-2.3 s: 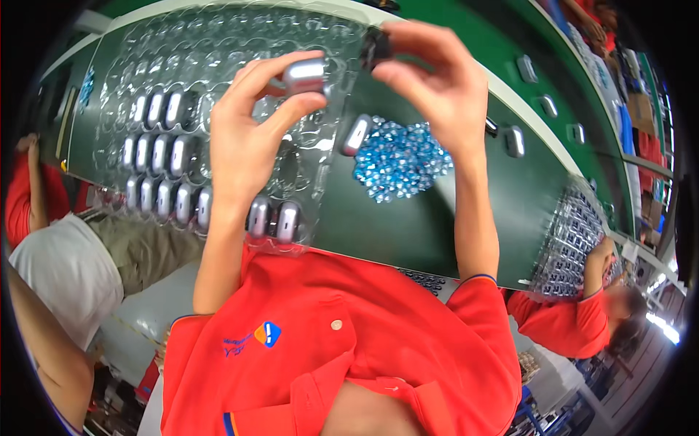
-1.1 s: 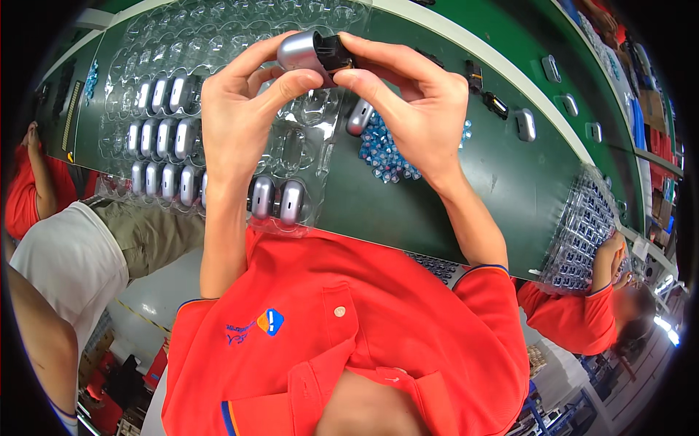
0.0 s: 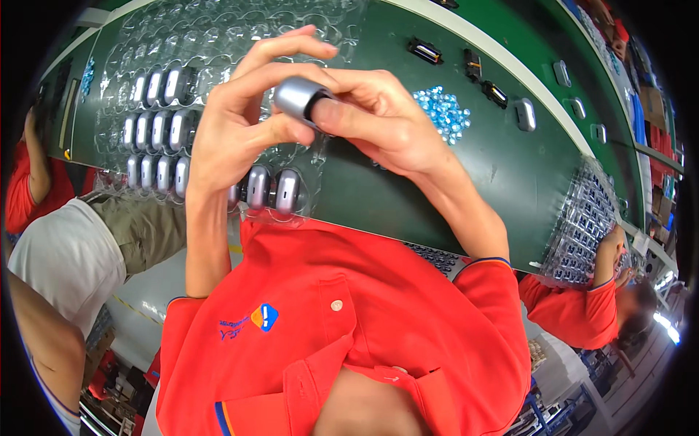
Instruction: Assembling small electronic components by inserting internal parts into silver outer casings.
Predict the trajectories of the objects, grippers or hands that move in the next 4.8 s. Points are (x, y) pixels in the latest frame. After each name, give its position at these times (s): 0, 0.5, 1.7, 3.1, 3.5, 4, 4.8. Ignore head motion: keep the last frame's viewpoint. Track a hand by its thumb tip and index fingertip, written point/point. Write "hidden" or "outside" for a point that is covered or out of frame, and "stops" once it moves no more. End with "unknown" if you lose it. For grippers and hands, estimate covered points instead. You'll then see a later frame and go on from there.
silver earbud case shell: (299, 99) hidden (558, 66) stops
silver earbud case shell: (258, 187) (262, 182) (330, 60) (375, 65) (338, 53) (292, 43) (286, 54)
black plastic inner module: hidden hidden (483, 23) (483, 23) (501, 22) (317, 29) (306, 45)
left hand: (311, 131)/(322, 85) (258, 199)/(252, 159) (315, 72)/(317, 35) (363, 93)/(375, 48) (329, 85)/(333, 46) (306, 69)/(295, 36) (301, 72)/(288, 43)
right hand: (305, 109)/(271, 98) (512, 26)/(516, 10) (384, 68)/(374, 61) (408, 49)/(399, 41) (490, 24)/(501, 29) (343, 67)/(344, 21) (327, 73)/(330, 36)

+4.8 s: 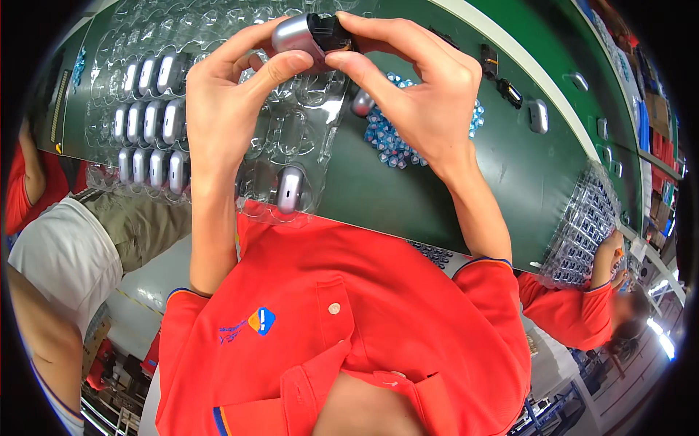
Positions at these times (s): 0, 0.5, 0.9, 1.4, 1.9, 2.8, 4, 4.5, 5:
silver earbud case shell: (295, 38) (288, 113) (281, 162) hidden hidden (557, 38) stops
silver earbud case shell: (167, 73) (167, 73) (167, 73) (166, 65) (163, 57) (296, 36) (287, 34) (273, 29) (273, 28)
black plastic inner module: (329, 32) (318, 118) (290, 174) hidden hidden hidden hidden hidden hidden
black plastic inner module: hidden hidden hidden hidden hidden hidden outside outside (315, 26)
left hand: (309, 58)/(295, 25) (293, 134)/(300, 84) (301, 184)/(317, 135) (160, 68)/(148, 52) (151, 63)/(142, 42) (292, 57)/(284, 9) (276, 57)/(294, 20) (275, 54)/(273, 12) (282, 50)/(271, 2)
right hand: (339, 61)/(345, 19) (322, 115)/(279, 89) (302, 171)/(267, 149) (503, 4)/outside (454, 63)/(464, 60) (340, 48)/(327, 28) outside outside (317, 53)/(324, 11)

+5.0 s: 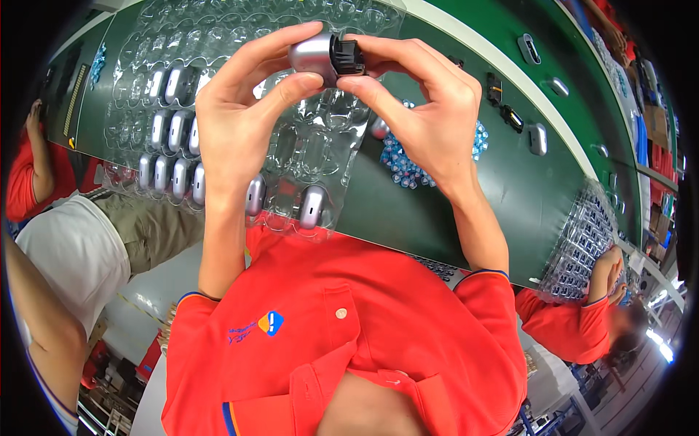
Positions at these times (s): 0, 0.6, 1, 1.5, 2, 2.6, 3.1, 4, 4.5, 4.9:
silver earbud case shell: (313, 58) (313, 61) (310, 69) (321, 125) hidden hidden (550, 53) stops
silver earbud case shell: (196, 135) (196, 135) (196, 135) (196, 135) (202, 129) (240, 90) (331, 83) (367, 106) (391, 121) (395, 128)
black plastic inner module: (347, 57) (345, 63) (337, 72) (338, 125) hidden hidden hidden hidden hidden hidden
left hand: (317, 77)/(309, 30) (312, 79)/(305, 28) (314, 87)/(305, 39) (325, 153)/(327, 93) (198, 133)/(184, 105) (221, 97)/(218, 63) (322, 94)/(322, 58) (335, 98)/(362, 84) (361, 143)/(398, 120) (353, 136)/(390, 119)
right hand: (348, 83)/(357, 45) (344, 92)/(357, 51) (347, 94)/(345, 51) (331, 131)/(296, 101) (499, 13)/(499, 5) (415, 101)/(410, 90) (367, 85)/(358, 71) (357, 79)/(355, 64) (376, 90)/(371, 70) (374, 89)/(365, 70)

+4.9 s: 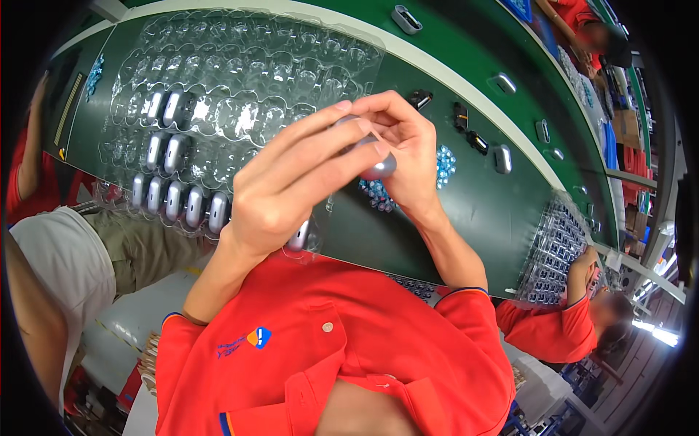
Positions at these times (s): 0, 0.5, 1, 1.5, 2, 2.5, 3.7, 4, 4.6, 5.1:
silver earbud case shell: (374, 155) (250, 100) (260, 96) (287, 125) (279, 115) (285, 112) (331, 77) (326, 78) (317, 90) (321, 90)
black plastic inner module: hidden outside (342, 71) (323, 130) (315, 118) (317, 113) (335, 95) (331, 97) (343, 93) (344, 93)
left hand: (339, 162)/(370, 147) (242, 119)/(238, 86) (261, 117)/(251, 80) (285, 129)/(277, 90) (275, 133)/(269, 90) (281, 131)/(273, 91) (343, 102)/(317, 41) (336, 108)/(312, 45) (310, 106)/(307, 55) (314, 108)/(308, 59)
right hand: (355, 123)/(348, 106) outside (344, 84)/(350, 57) (340, 132)/(348, 104) (322, 139)/(327, 106) (318, 142)/(332, 102) (348, 116)/(363, 95) (346, 124)/(364, 88) (338, 127)/(358, 78) (337, 127)/(358, 87)

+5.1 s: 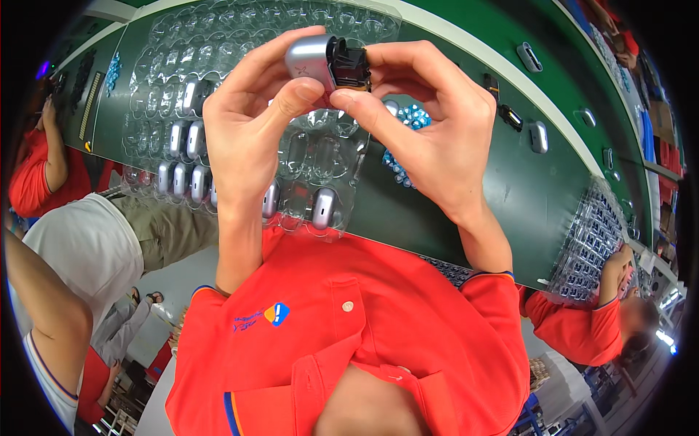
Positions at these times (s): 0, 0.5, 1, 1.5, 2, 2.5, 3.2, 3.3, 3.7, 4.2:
silver earbud case shell: (310, 61) (307, 73) (290, 64) (287, 63) (322, 57) (319, 60) (299, 47) (300, 50) (420, 0) hidden
black plastic inner module: (349, 64) (345, 76) (337, 74) (314, 87) (325, 69) (318, 70) (314, 49) (315, 49) hidden hidden
left hand: (318, 81)/(309, 33) (318, 88)/(310, 45) (316, 84)/(306, 32) (314, 93)/(304, 25) (268, 147)/(273, 35) (321, 67)/(319, 25) (292, 37)/(319, 44) (291, 38)/(324, 49) (252, 86)/(248, 60) (198, 82)/(184, 67)
right hand: (345, 100)/(364, 56) (337, 104)/(358, 69) (328, 104)/(351, 68) (336, 121)/(348, 49) (339, 87)/(335, 33) (339, 80)/(330, 41) (358, 52)/(324, 46) (357, 55)/(325, 49) (426, 13)/outside (443, 82)/(442, 68)

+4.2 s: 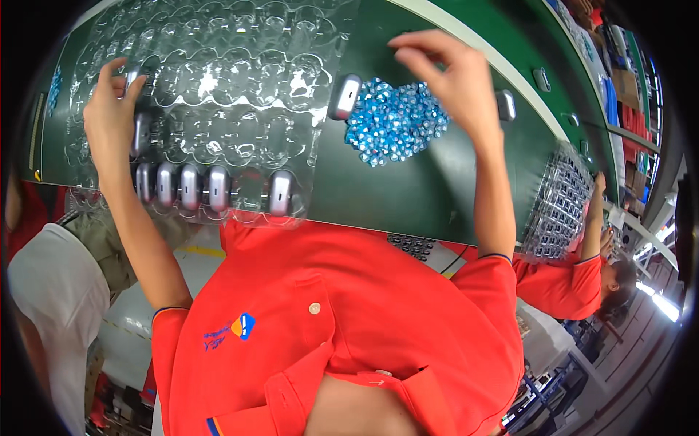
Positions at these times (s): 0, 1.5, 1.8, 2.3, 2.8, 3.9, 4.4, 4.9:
silver earbud case shell: (132, 80) (279, 64) (280, 64) (300, 65) (310, 60) (223, 47) (248, 31) (266, 38)
black plastic inner module: hidden hidden hidden outside outside hidden (290, 18) (300, 34)
small blue-filmed button: hidden (313, 29) (296, 28) hidden hidden (246, 44) hidden hidden
left hand: (138, 76)/(123, 62) (249, 60)/(259, 21) (251, 55)/(274, 30) (286, 47)/(293, 32) (300, 47)/(301, 26) (238, 68)/(225, 25) (268, 49)/(254, 14) (280, 59)/(267, 21)
right hand: (408, 49)/(406, 35) (319, 28)/(316, 13) (312, 28)/(308, 13) (317, 35)/(311, 19) (327, 33)/(314, 19) outside (306, 51)/outside (313, 53)/(295, 3)

